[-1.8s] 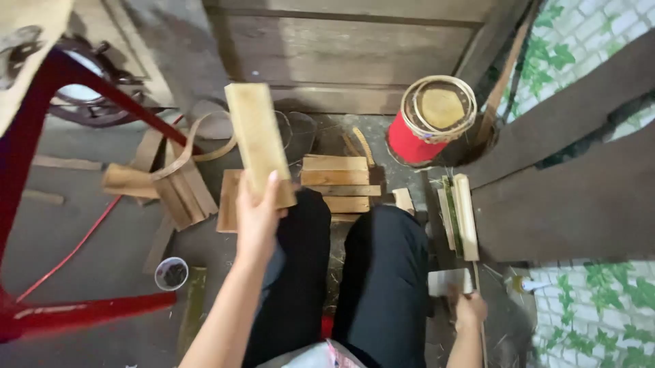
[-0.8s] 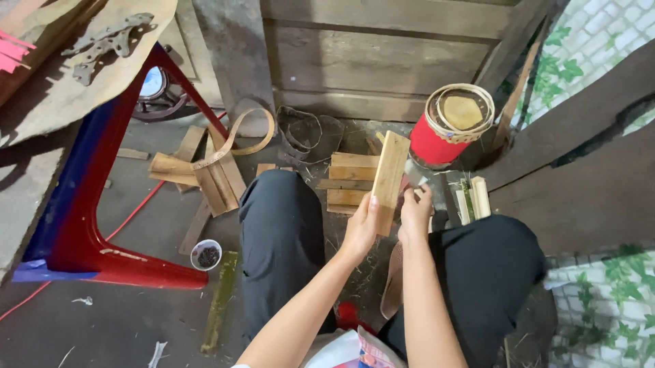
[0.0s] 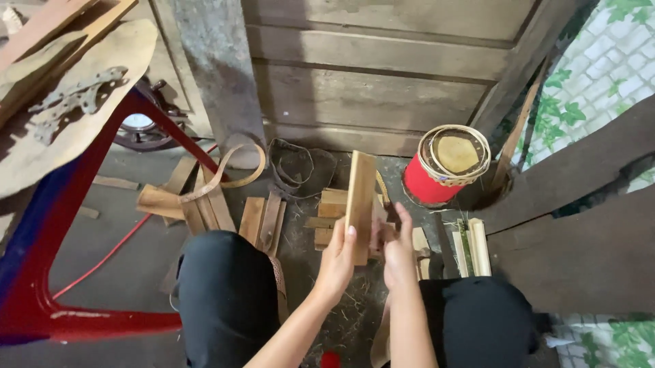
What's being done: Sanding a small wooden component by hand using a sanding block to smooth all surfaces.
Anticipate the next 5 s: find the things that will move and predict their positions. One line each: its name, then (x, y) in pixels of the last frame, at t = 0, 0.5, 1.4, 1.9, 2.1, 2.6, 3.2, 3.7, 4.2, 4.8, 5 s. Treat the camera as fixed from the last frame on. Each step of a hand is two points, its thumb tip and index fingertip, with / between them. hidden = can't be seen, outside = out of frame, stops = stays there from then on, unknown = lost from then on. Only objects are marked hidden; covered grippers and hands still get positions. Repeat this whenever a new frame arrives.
small light wooden plank: (360, 206) (367, 210) (324, 220) (351, 234) (362, 239) (354, 227) (376, 241) (375, 242) (377, 256) (360, 247) (364, 246)
maroon sandpaper piece with pale backing: (380, 212) (383, 226) (388, 244) (377, 240) (376, 239) (373, 235) (388, 223) (386, 233) (388, 238) (378, 236) (375, 235)
left hand: (351, 225)/(357, 213) (359, 233)/(364, 222) (328, 241)/(318, 222) (346, 254)/(335, 233) (358, 262)/(356, 242) (354, 255)/(349, 230) (366, 253)/(373, 236) (365, 260)/(371, 243) (370, 277)/(376, 255) (355, 269)/(363, 248) (355, 269)/(364, 252)
right hand: (384, 221)/(397, 204) (374, 219)/(370, 204) (388, 244)/(379, 253) (371, 240)/(366, 249) (368, 241)/(354, 248) (378, 233)/(380, 221) (384, 228)/(388, 213) (385, 239)/(390, 222) (387, 245)/(393, 227) (367, 239)/(371, 235) (372, 236)/(373, 235)

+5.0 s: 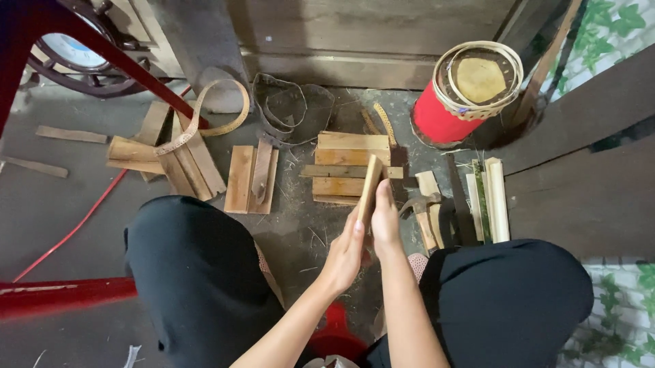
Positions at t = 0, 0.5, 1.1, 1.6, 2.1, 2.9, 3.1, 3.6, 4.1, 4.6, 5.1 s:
small light wooden plank: (369, 194) (376, 163) (377, 183) (380, 184) (396, 197) (389, 190) (389, 192) (389, 197) (383, 192) (394, 201) (386, 192)
maroon sandpaper piece with pale backing: (382, 181) (388, 152) (374, 167) (377, 171) (385, 173) (379, 171) (380, 174) (383, 175) (374, 177) (379, 182) (376, 175)
left hand: (360, 222)/(369, 201) (370, 189)/(374, 163) (368, 216)/(373, 185) (369, 219)/(369, 191) (388, 237)/(384, 204) (380, 227)/(376, 197) (381, 232)/(375, 201) (379, 232)/(375, 203) (377, 230)/(369, 200) (387, 240)/(381, 209) (378, 229)/(375, 199)
right hand: (379, 181)/(380, 180) (389, 155)/(385, 158) (393, 171)/(373, 173) (410, 165)/(386, 165) (407, 162)/(392, 166) (412, 165)/(393, 157) (416, 170)/(395, 156) (419, 175)/(401, 159) (414, 173)/(389, 157) (405, 169)/(386, 160) (415, 174)/(388, 158)

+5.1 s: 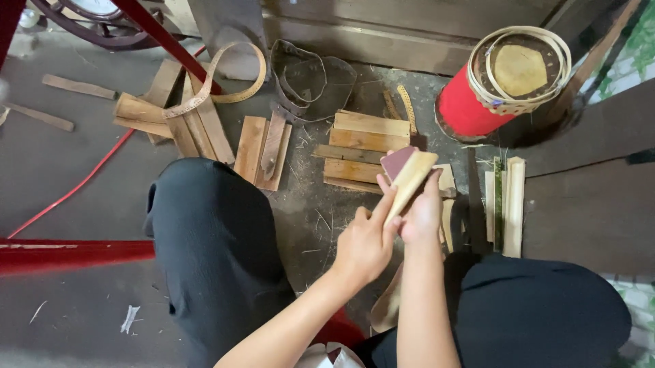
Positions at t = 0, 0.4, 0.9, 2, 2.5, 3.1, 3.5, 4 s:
small light wooden plank: (408, 184) (405, 185) (415, 197) (396, 173) (380, 166) (378, 168) (400, 187) (399, 181)
maroon sandpaper piece with pale backing: (397, 164) (399, 162) (408, 168) (384, 161) (377, 164) (367, 168) (390, 167) (388, 166)
left hand: (396, 222)/(394, 190) (392, 223)/(389, 189) (404, 237)/(400, 203) (390, 206)/(379, 177) (375, 201)/(377, 179) (373, 203)/(371, 179) (392, 223)/(382, 193) (388, 217)/(381, 188)
right hand: (440, 166)/(412, 147) (446, 165)/(420, 146) (449, 165)/(424, 147) (419, 158)/(393, 153) (407, 152)/(376, 158) (389, 159)/(365, 178) (428, 166)/(407, 152) (435, 165)/(403, 150)

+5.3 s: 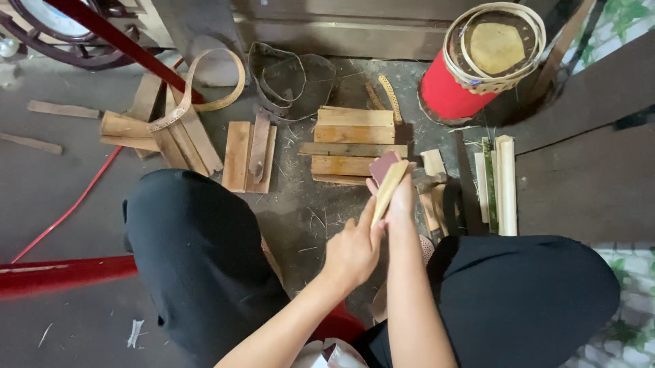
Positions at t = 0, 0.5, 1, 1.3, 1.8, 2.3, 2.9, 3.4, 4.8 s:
small light wooden plank: (388, 190) (377, 182) (389, 192) (389, 190) (376, 176) (387, 190) (380, 177) (392, 188) (384, 189)
maroon sandpaper piece with pale backing: (383, 169) (368, 169) (381, 170) (378, 166) (368, 162) (374, 165) (369, 162) (383, 161) (372, 165)
left hand: (382, 225)/(375, 200) (373, 214)/(363, 190) (384, 229)/(377, 202) (381, 228)/(373, 198) (371, 212)/(360, 183) (388, 230)/(370, 199) (377, 221)/(370, 188) (385, 230)/(380, 196) (383, 230)/(378, 195)
right hand: (414, 164)/(396, 154) (406, 162)/(385, 155) (414, 160)/(394, 150) (416, 157)/(394, 147) (412, 157)/(384, 144) (398, 154)/(386, 141) (411, 155)/(382, 142) (422, 155)/(403, 140) (414, 158)/(386, 145)

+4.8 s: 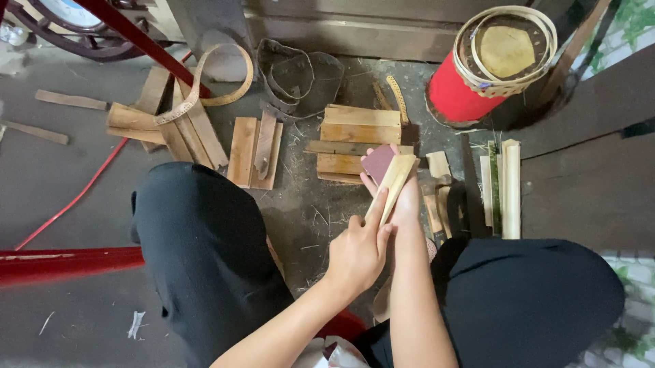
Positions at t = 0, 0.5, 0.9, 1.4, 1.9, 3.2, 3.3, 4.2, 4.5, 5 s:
small light wooden plank: (391, 187) (387, 176) (388, 177) (381, 176) (394, 185) (382, 189) (380, 189) (373, 190) (379, 194) (361, 182)
maroon sandpaper piece with pale backing: (379, 164) (373, 162) (376, 163) (370, 165) (381, 166) (398, 155) (396, 155) (383, 155) (388, 156) (374, 151)
left hand: (389, 227)/(385, 193) (381, 215)/(377, 183) (382, 215)/(378, 184) (377, 215)/(372, 182) (387, 225)/(384, 193) (384, 224)/(379, 191) (385, 226)/(376, 190) (370, 219)/(372, 191) (376, 224)/(378, 195) (359, 212)/(360, 185)
right hand: (420, 157)/(393, 144) (417, 157)/(389, 144) (416, 166)/(390, 158) (408, 157)/(384, 151) (421, 156)/(394, 145) (407, 157)/(401, 150) (404, 158)/(404, 149) (389, 160)/(373, 161) (406, 154)/(394, 140) (378, 153)/(365, 142)

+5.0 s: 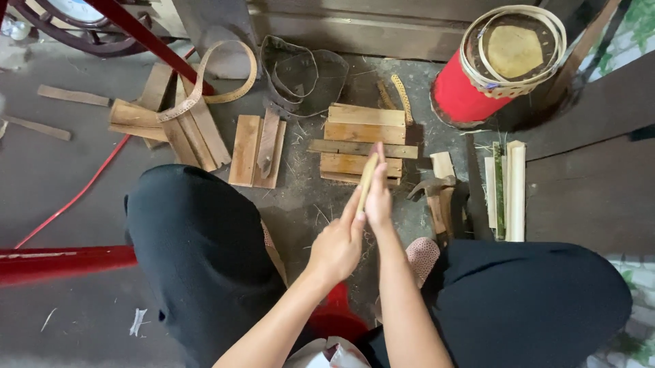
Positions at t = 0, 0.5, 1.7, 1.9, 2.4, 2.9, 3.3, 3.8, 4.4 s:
small light wooden plank: (366, 184) (365, 178) (376, 186) (375, 185) (375, 181) (380, 190) (376, 187) (384, 193) (377, 185)
maroon sandpaper piece with pale backing: (380, 152) (377, 153) (391, 150) (390, 148) (393, 150) (398, 153) (393, 149) (391, 155) (373, 158)
left hand: (365, 214)/(365, 186) (365, 213)/(363, 180) (373, 219)/(373, 187) (370, 218)/(370, 187) (365, 215)/(368, 188) (369, 220)/(376, 193) (363, 216)/(370, 189) (378, 226)/(380, 195) (368, 223)/(369, 191)
right hand: (384, 155)/(371, 143) (378, 167)/(368, 155) (398, 157)/(392, 132) (394, 159)/(392, 134) (395, 153)/(388, 130) (404, 166)/(395, 157) (405, 161)/(394, 166) (402, 162)/(386, 167) (385, 166)/(379, 170)

